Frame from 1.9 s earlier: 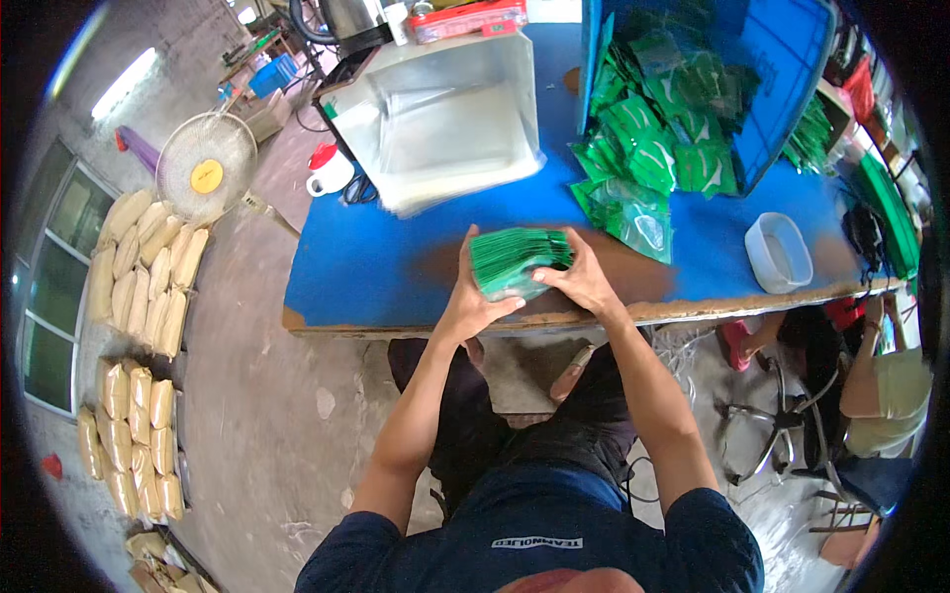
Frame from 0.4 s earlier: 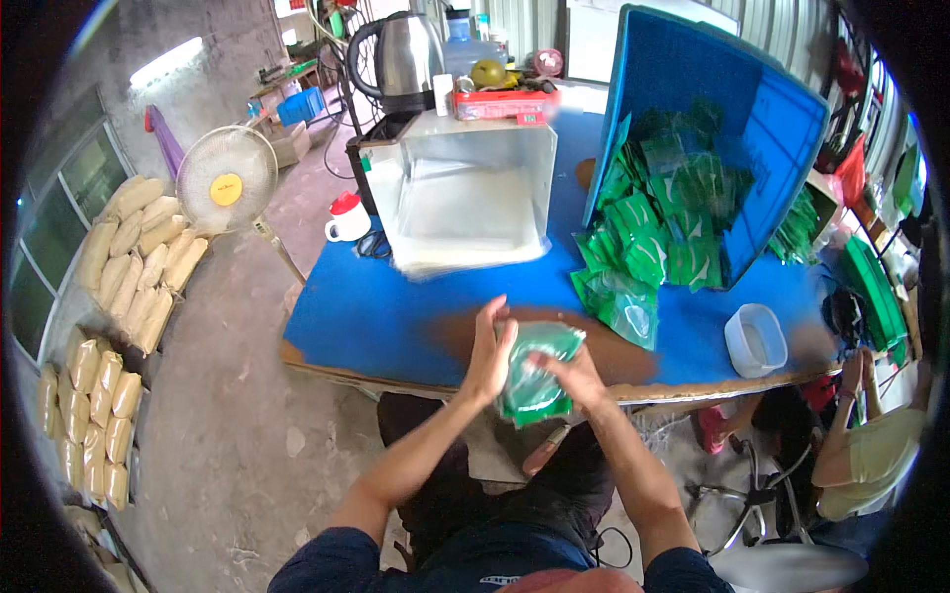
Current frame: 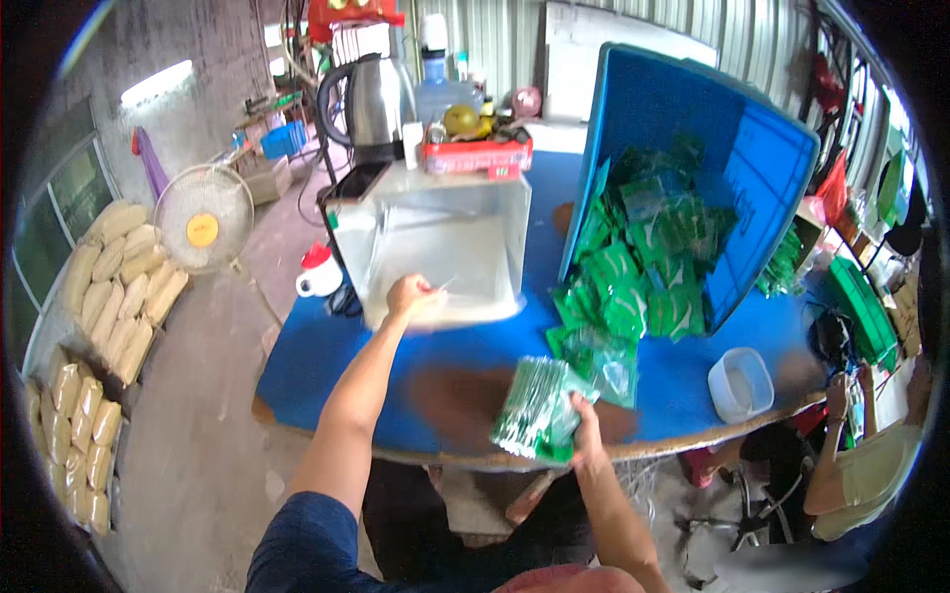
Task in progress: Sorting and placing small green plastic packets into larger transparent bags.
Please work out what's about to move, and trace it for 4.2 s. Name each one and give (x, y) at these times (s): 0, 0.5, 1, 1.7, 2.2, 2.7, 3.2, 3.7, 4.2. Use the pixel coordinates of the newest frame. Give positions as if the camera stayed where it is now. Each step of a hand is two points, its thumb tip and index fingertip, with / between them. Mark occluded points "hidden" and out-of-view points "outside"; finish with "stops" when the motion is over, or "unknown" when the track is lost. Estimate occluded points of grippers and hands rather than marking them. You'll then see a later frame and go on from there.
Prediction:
stack of green packets: (540, 409) (540, 407) (544, 404) (537, 399) (527, 420) (545, 388) (585, 412) (602, 454) (559, 465)
large transparent bag: (445, 285) (456, 280) (465, 280) (470, 316) (478, 355) (527, 395) (556, 399) (579, 431) (565, 442)
left hand: (441, 292)/(424, 291) (435, 272)/(421, 282) (453, 280)/(443, 281) (460, 286)/(451, 285) (468, 321)/(463, 320) (563, 425)/(560, 420) (421, 358)/(408, 330) (443, 300)/(421, 276) (676, 435)/(698, 400)
right hand: (572, 393)/(558, 384) (570, 387)/(551, 384) (577, 387)/(554, 383) (564, 381)/(542, 377) (528, 400)/(531, 381) (554, 373)/(541, 370) (600, 388)/(595, 373) (607, 430)/(600, 409) (572, 433)/(587, 385)

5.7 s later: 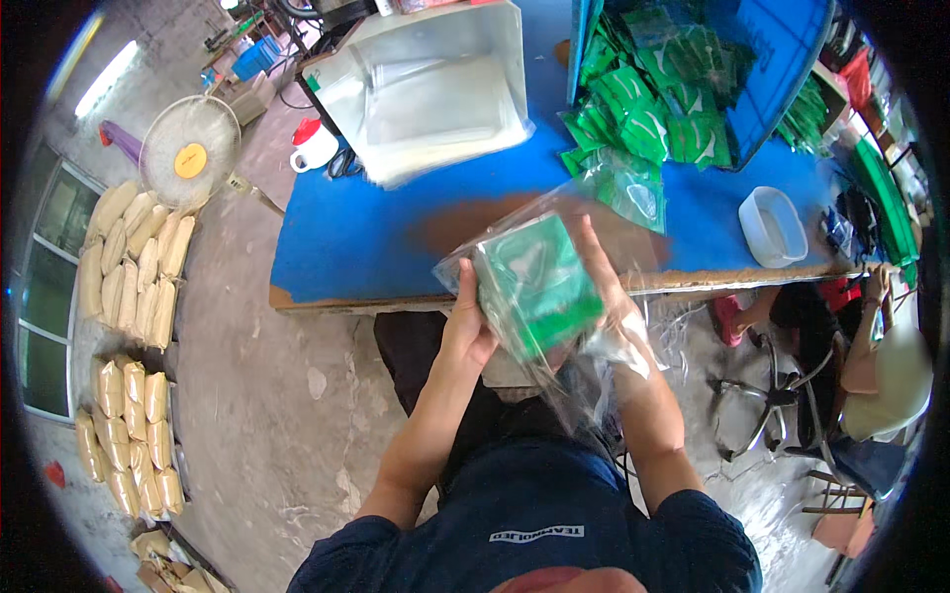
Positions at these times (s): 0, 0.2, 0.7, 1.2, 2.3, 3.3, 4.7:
stack of green packets: (540, 282) (524, 259) (527, 262) (526, 246) (459, 227) (434, 197) (442, 236)
large transparent bag: (552, 296) (542, 285) (547, 285) (552, 273) (454, 274) (429, 166) (455, 263)
left hand: (461, 260)/(501, 263) (465, 246)/(486, 244) (470, 260)/(483, 256) (452, 255)/(469, 253) (500, 248)/(497, 209) (289, 185)/(309, 178) (466, 244)/(444, 202)
right hand: (585, 214)/(534, 226) (602, 232)/(553, 224) (576, 251)/(547, 248) (556, 230)/(540, 237) (515, 388)/(498, 368) (530, 116)/(531, 110) (587, 219)/(580, 160)

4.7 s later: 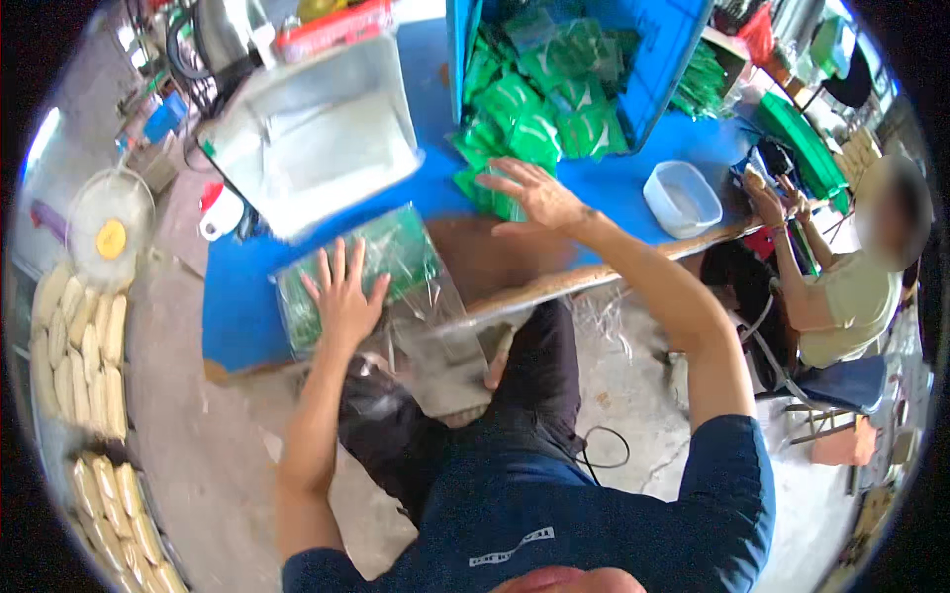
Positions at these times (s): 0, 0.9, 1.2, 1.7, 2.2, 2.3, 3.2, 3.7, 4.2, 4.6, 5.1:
stack of green packets: (359, 276) (296, 299) (298, 290) (282, 274) (284, 282) stops
large transparent bag: (377, 299) (321, 327) (320, 318) (298, 305) (294, 314) stops
bunch of loose green packets: (542, 111) (561, 100) (538, 86) (494, 206) (485, 212) stops
stack of green packets: hidden hidden hidden hidden (460, 233) (437, 291) (413, 340) (415, 335) (412, 341) (411, 343) (419, 344)
left hand: (385, 279)/(357, 241) (316, 303)/(290, 274) (315, 296)/(292, 265) (298, 289)/(276, 252) (449, 352)/(469, 346) (425, 341)/(444, 321) (422, 369)/(414, 351) (418, 356)/(425, 339) (414, 357)/(413, 340) (422, 371)/(419, 347) (427, 369)/(423, 347)
right hand: (499, 233)/(482, 176) (556, 114)/(540, 91) (561, 87)/(552, 75) (466, 242)/(483, 186) (477, 264)/(486, 262) (462, 315)/(467, 316) (450, 283)/(438, 248) (460, 323)/(463, 330) (441, 323)/(447, 316) (501, 311)/(480, 288) (480, 281)/(485, 247)

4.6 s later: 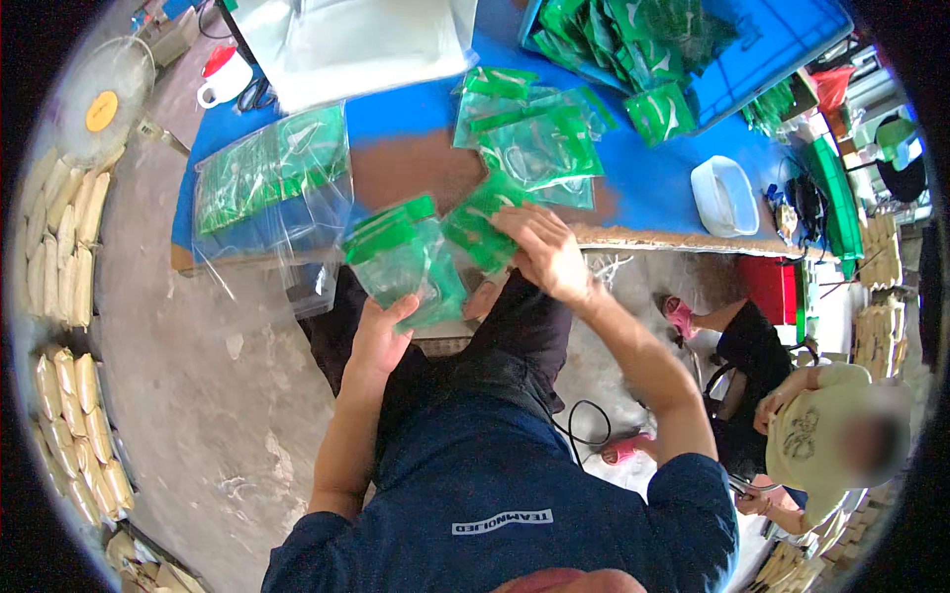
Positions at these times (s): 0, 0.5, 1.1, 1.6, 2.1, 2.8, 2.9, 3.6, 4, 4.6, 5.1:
stack of green packets: (404, 262) (412, 265) (405, 267) (389, 281) (412, 280) (382, 266) (370, 263) (404, 259) (402, 254) (399, 257) (391, 261)
left hand: (411, 297)/(410, 268) (416, 295)/(414, 269) (403, 310)/(417, 277) (390, 317)/(400, 279) (408, 321)/(416, 280) (385, 317)/(384, 279) (378, 309)/(374, 272) (414, 295)/(408, 266) (401, 300)/(411, 265) (399, 303)/(394, 263) (400, 293)/(396, 271)
right hand: (512, 247)/(498, 217) (497, 209)/(512, 175) (506, 232)/(510, 212) (502, 242)/(504, 230) (496, 273)/(520, 194) (447, 128)/(468, 108) (426, 188)/(431, 156) (567, 167)/(563, 153) (481, 202)/(485, 186) (472, 175)/(515, 140) (462, 256)/(445, 223)

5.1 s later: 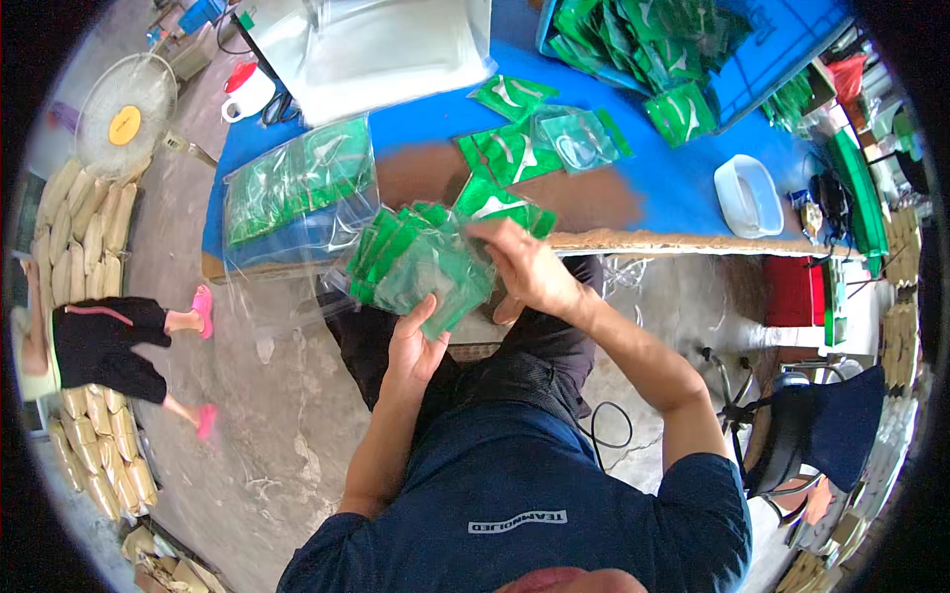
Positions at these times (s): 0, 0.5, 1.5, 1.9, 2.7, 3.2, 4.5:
stack of green packets: (422, 268) (436, 279) (435, 261) (435, 257) (426, 261) (429, 266) (464, 257)
green plastic packet: (680, 114) (680, 114) (680, 114) (680, 114) (680, 114) (698, 117) (556, 278)
left hand: (431, 299)/(426, 278) (435, 318)/(433, 278) (432, 309)/(433, 270) (411, 312)/(444, 278) (427, 308)/(431, 278) (427, 319)/(434, 297) (461, 298)/(471, 273)
right hand: (492, 264)/(474, 231) (590, 216)/(580, 203) (477, 120)/(491, 115) (529, 164)/(524, 170) (510, 178)/(531, 158) (634, 119)/(678, 104) (548, 245)/(551, 226)

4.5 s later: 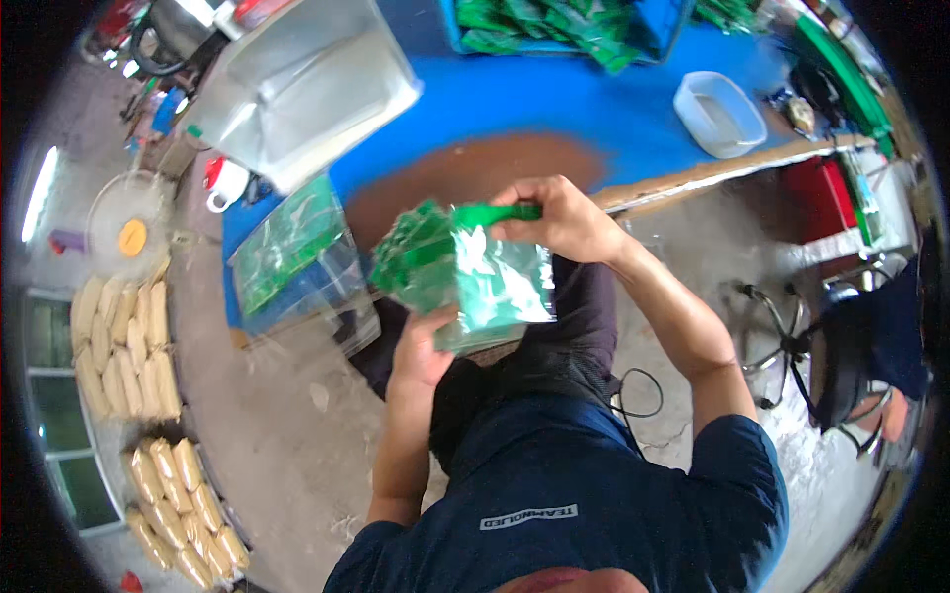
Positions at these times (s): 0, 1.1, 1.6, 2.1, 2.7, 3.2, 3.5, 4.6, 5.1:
stack of green packets: (438, 271) (437, 179) (452, 162) (440, 198) (423, 201) (412, 265) (420, 295) (452, 293) (421, 281)
bunch of loose green packets: hidden hidden hidden (545, 7) (537, 43) (480, 121) (468, 131) stops
left hand: (445, 310)/(451, 284) (470, 234)/(433, 182) (475, 204)/(422, 149) (468, 226)/(456, 207) (452, 226)/(435, 205) (407, 304)/(414, 273) (420, 331)/(430, 302) (449, 356)/(450, 305) (414, 334)/(432, 301)
right hand: (495, 237)/(497, 218) (459, 226)/(470, 112) (471, 200)/(472, 130) (496, 14)/outside (509, 63)/(532, 17) (488, 111)/(501, 102) (474, 253)/(461, 211) (456, 196)/(468, 180) (441, 222)/(450, 220)

